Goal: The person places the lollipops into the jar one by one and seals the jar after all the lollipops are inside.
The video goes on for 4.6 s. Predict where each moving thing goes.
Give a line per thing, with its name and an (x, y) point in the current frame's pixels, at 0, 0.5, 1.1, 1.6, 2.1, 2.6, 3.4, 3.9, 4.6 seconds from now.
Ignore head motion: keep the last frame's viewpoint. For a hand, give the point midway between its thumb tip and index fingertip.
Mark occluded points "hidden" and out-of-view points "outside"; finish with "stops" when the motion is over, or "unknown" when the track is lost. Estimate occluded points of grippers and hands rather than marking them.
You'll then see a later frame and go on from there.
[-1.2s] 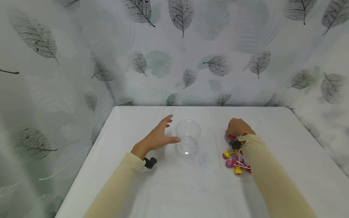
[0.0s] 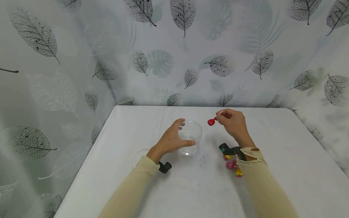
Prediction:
red lollipop: (212, 122) (203, 119) (198, 121) (196, 125) (194, 129) (191, 133) (193, 137) (197, 139) (201, 142)
clear plastic jar: (189, 138) (189, 139) (189, 140) (190, 143) (191, 145) stops
left hand: (192, 131) (192, 131) (192, 132) (193, 136) (194, 138) stops
right hand: (218, 114) (211, 112) (205, 115) (204, 120) (200, 123) (195, 130) (194, 136) (194, 137) (200, 130)

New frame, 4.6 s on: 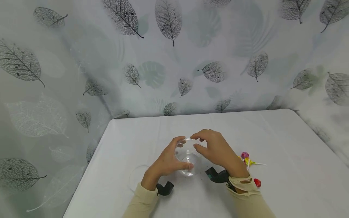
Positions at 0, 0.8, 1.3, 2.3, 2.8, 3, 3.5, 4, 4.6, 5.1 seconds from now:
pink lollipop: hidden (246, 171) (246, 171) (246, 171) (245, 169) (245, 169) (246, 164) (245, 152) (241, 141) (239, 138)
right hand: (194, 142) (245, 140) (249, 154) (249, 155) (248, 157) (249, 157) (252, 152) (256, 141) (255, 133) (253, 131)

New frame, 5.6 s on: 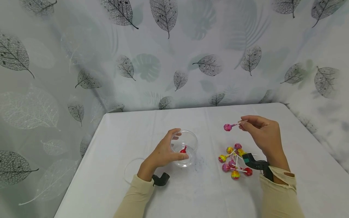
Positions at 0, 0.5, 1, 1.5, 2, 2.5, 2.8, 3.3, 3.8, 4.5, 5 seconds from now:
pink lollipop: (228, 127) (224, 125) (211, 123) (200, 127) (194, 131) (191, 134) (190, 135) (188, 138) (186, 143) (185, 147) (185, 148)
right hand: (243, 120) (239, 118) (226, 116) (212, 119) (207, 123) (202, 125) (200, 126) (197, 129) (193, 134) (190, 139) (189, 140)

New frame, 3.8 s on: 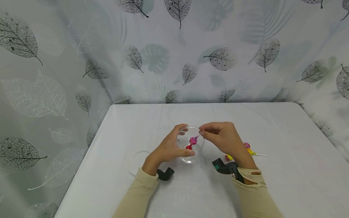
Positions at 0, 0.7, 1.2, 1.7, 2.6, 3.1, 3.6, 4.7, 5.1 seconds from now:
pink lollipop: (194, 140) (192, 145) (192, 146) (195, 158) stops
pink lollipop: (246, 146) (246, 146) (246, 146) (246, 146) (246, 146) (246, 146) (246, 146) (242, 133) (240, 130)
right hand: (202, 131) (199, 136) (197, 137) (200, 134) (247, 133) (245, 146) (244, 147) (246, 131) (246, 127)

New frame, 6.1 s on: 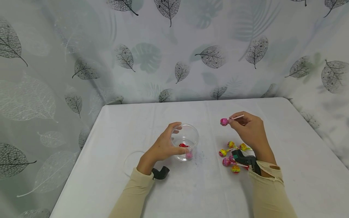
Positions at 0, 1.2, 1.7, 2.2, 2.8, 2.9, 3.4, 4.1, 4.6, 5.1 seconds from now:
pink lollipop: (225, 122) (217, 121) (213, 122) (210, 123) (204, 125) (203, 125) (200, 127) (197, 129) (194, 132) (193, 134)
right hand: (231, 119) (224, 119) (220, 120) (216, 121) (211, 123) (210, 124) (206, 125) (202, 127) (199, 130) (198, 132)

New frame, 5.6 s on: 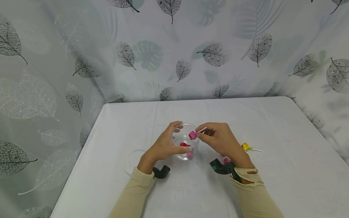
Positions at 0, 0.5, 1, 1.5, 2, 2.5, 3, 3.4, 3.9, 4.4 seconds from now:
pink lollipop: (193, 135) (193, 136) (192, 137) (193, 137) (182, 155) stops
right hand: (198, 134) (198, 135) (198, 135) (198, 135) (197, 135) (208, 130) (231, 126) (242, 135) (245, 147) (245, 149)

